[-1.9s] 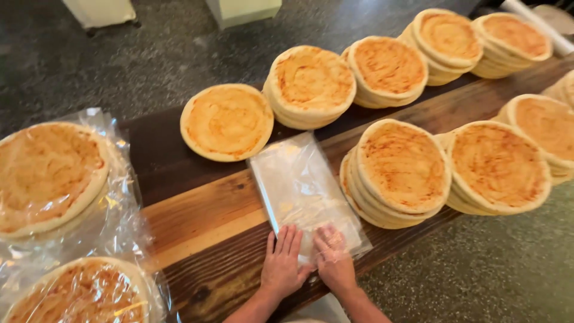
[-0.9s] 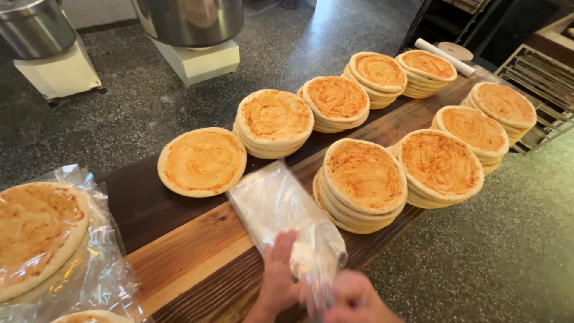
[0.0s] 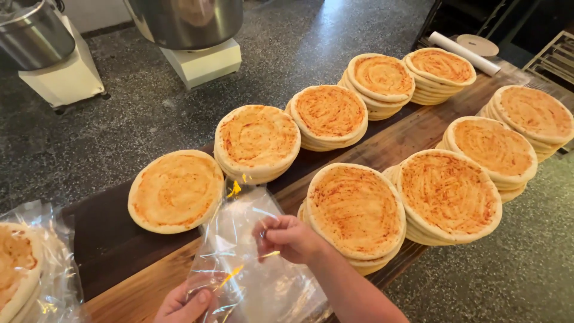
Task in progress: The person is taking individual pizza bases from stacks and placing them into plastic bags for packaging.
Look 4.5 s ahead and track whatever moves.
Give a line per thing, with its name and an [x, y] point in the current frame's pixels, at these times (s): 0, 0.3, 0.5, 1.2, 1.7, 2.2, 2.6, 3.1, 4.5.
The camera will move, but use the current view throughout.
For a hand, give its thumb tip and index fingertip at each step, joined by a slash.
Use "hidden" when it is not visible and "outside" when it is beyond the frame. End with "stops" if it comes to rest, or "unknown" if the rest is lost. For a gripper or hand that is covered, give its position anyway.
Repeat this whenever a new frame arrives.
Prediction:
pizza base with sauce: [177, 190] [177, 190] [177, 190] [177, 190] [177, 190] [177, 190] [178, 188] [255, 265] [148, 310]
clear plastic bag: [240, 251] [226, 265] [206, 274] [203, 303] [182, 295] [170, 312] [165, 294] [148, 295] [140, 317]
left hand: [209, 296]/[226, 277] [187, 257]/[179, 237] [238, 296]/[231, 276] [192, 277]/[193, 282] [136, 322]/[134, 308] outside outside [207, 318]/[195, 321] outside
right hand: [266, 238]/[263, 239] [275, 253]/[279, 261] [268, 283]/[280, 292] [280, 322]/outside [257, 302]/[262, 299] [237, 268]/[238, 260] [199, 190]/[205, 183] [288, 272]/[291, 229] [251, 244]/[257, 254]

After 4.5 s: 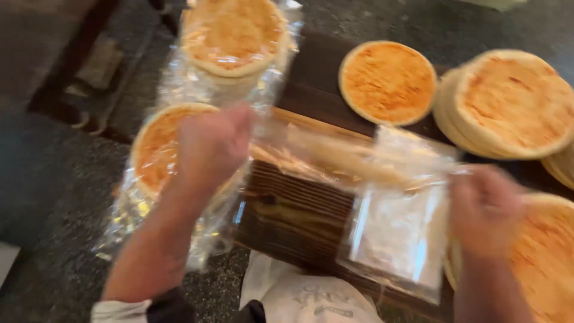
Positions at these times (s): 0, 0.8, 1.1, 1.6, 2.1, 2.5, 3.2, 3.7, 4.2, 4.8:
pizza base with sauce: [350, 160] [189, 159] [183, 156] stops
clear plastic bag: [350, 160] [185, 181] [183, 168] stops
clear plastic bag: hidden hidden hidden [407, 204] [405, 204] [403, 201] [442, 289] [386, 218] [375, 185] [374, 189]
left hand: [248, 132]/[242, 142] [137, 192]/[125, 169] [334, 247]/[344, 230] [370, 263]/[369, 264] [349, 272]/[371, 229] [368, 259]/[376, 220] [412, 249]/[430, 202] [405, 142]/[434, 118] [382, 263]/[387, 248] [389, 257]/[396, 244]
right hand: [463, 196]/[461, 209] [244, 182]/[254, 168] [322, 277]/[319, 277] [386, 299]/[385, 298] [381, 248]/[392, 243] [369, 269]/[382, 267] [553, 322]/[513, 306] [488, 241]/[486, 243] [435, 247]/[443, 242] [404, 251]/[402, 254]

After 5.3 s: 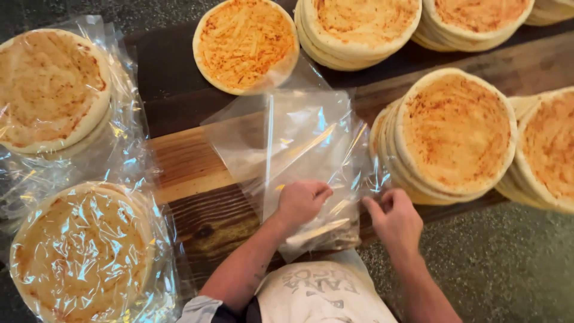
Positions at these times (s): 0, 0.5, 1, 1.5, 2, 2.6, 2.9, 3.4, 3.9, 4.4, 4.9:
pizza base with sauce: [246, 45] [246, 45] [246, 45] [246, 45] [246, 45] [246, 45] [247, 42] [324, 8] [320, 206] [295, 205] [288, 198]
clear plastic bag: [291, 157] [300, 147] [296, 158] [274, 152] [284, 154] [280, 155] [273, 147] [285, 148] [282, 143] [268, 137] [289, 189]
left hand: [331, 191]/[329, 191] [330, 174]/[333, 176] [312, 168]/[313, 165] [296, 179]/[296, 163] [248, 192]/[250, 190] [273, 210]/[273, 207] [273, 208]/[274, 190] [281, 184]/[283, 185] [266, 171]/[269, 176] [234, 189]/[231, 186] [253, 275]/[255, 288]
right hand: [359, 198]/[375, 198] [344, 174]/[347, 184] [354, 183]/[353, 203] [327, 168]/[328, 168] [309, 185]/[307, 176] [283, 67]/[284, 46] [261, 29]/outside [404, 48]/[392, 5] [358, 233]/[365, 222] [319, 145]/[324, 141] [389, 228]/[389, 227]

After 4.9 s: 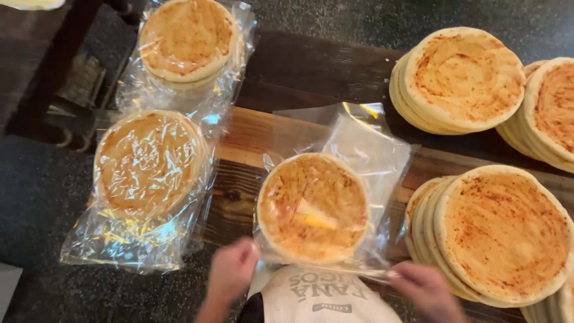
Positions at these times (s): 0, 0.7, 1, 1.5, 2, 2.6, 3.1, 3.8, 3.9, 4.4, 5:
pizza base with sauce: [314, 208] [107, 145] [145, 162] [139, 162] stops
pizza base with sauce: [504, 233] [504, 233] [504, 233] [504, 233] [504, 233] [504, 233] [504, 233] [504, 233] [504, 233] [498, 238] [324, 232]
clear plastic bag: [318, 202] [120, 180] [150, 186] [136, 185] stops
clear plastic bag: hidden [325, 174] [325, 174] [322, 178] [333, 179] [331, 179] [327, 182] [322, 177] [324, 180] [328, 174] [326, 152]
left hand: [254, 252]/[249, 264] outside [84, 212]/[68, 194] [266, 227]/[267, 209] [333, 211]/[339, 209] [341, 213]/[339, 198] [320, 172]/[320, 172] [280, 164]/[281, 162] [300, 189]/[302, 189] [329, 187]/[333, 183] [326, 176]/[332, 177]
right hand: [390, 284]/[391, 283] [209, 260]/[213, 255] [205, 175]/[217, 171] [323, 209]/[339, 190] [385, 242]/[390, 250] [369, 217]/[370, 226] [353, 232]/[354, 247] [371, 230]/[376, 229] [358, 235]/[364, 228] [531, 203]/[563, 200] [373, 228]/[380, 226]

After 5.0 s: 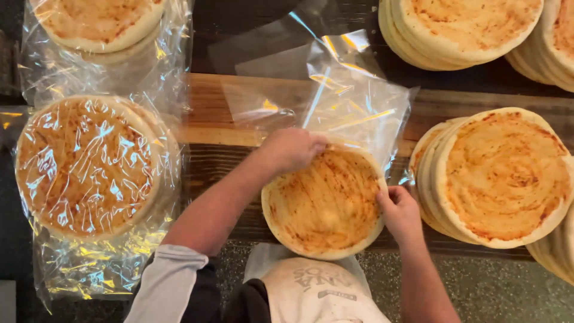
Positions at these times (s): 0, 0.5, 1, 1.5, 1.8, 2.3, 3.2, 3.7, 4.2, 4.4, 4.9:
pizza base with sauce: [324, 201] [320, 198] [351, 146] outside [252, 22] stops
clear plastic bag: [314, 112] [322, 127] [362, 149] [272, 12] [251, 49] stops
clear plastic bag: hidden hidden [338, 165] [338, 165] [334, 143] [344, 153] [342, 155] [348, 155] [343, 155] [348, 163] [349, 163]
left hand: [321, 146]/[326, 144] [258, 180]/[254, 174] [197, 170]/[200, 187] outside/[113, 26] [282, 179]/[279, 175] [356, 184]/[350, 184] [376, 211]/[367, 198] [370, 193]/[364, 194] [366, 185]/[364, 187] [369, 186]/[366, 186] [360, 184]/[359, 187]
right hand: [378, 191]/[384, 187] [382, 199]/[387, 204] [536, 177]/[516, 173] [396, 52]/[392, 57] [333, 149]/[336, 140] [405, 217]/[403, 226] [376, 192]/[378, 203] [393, 204]/[390, 209] [385, 187]/[387, 204] [391, 204]/[401, 208] [394, 195]/[395, 201]

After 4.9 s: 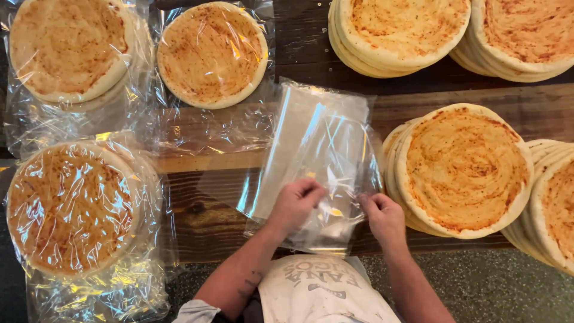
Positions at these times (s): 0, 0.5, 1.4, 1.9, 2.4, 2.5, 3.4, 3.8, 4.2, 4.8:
pizza base with sauce: [464, 170] [464, 170] [464, 170] [464, 170] [464, 170] [464, 170] [436, 217] [301, 216] [298, 212] [297, 221]
clear plastic bag: [309, 175] [307, 175] [292, 182] [285, 186] [312, 152] [300, 158] [293, 165] [284, 135] [279, 128] [302, 259]
left hand: [324, 193]/[324, 196] [315, 218]/[312, 194] [282, 139]/[278, 143] [216, 134]/[214, 121] [263, 195]/[280, 184] [286, 191]/[285, 191] [303, 164]/[300, 172] [270, 169]/[274, 170] [231, 194]/[225, 192] [135, 285]/[152, 290]
right hand: [362, 200]/[364, 205] [354, 208]/[349, 204] [334, 217]/[338, 212] [358, 183]/[368, 184] [359, 190]/[366, 178] [361, 198]/[369, 184] [508, 230]/[521, 206] [335, 252]/[339, 241] [344, 172]/[349, 174] [481, 207]/[503, 212]

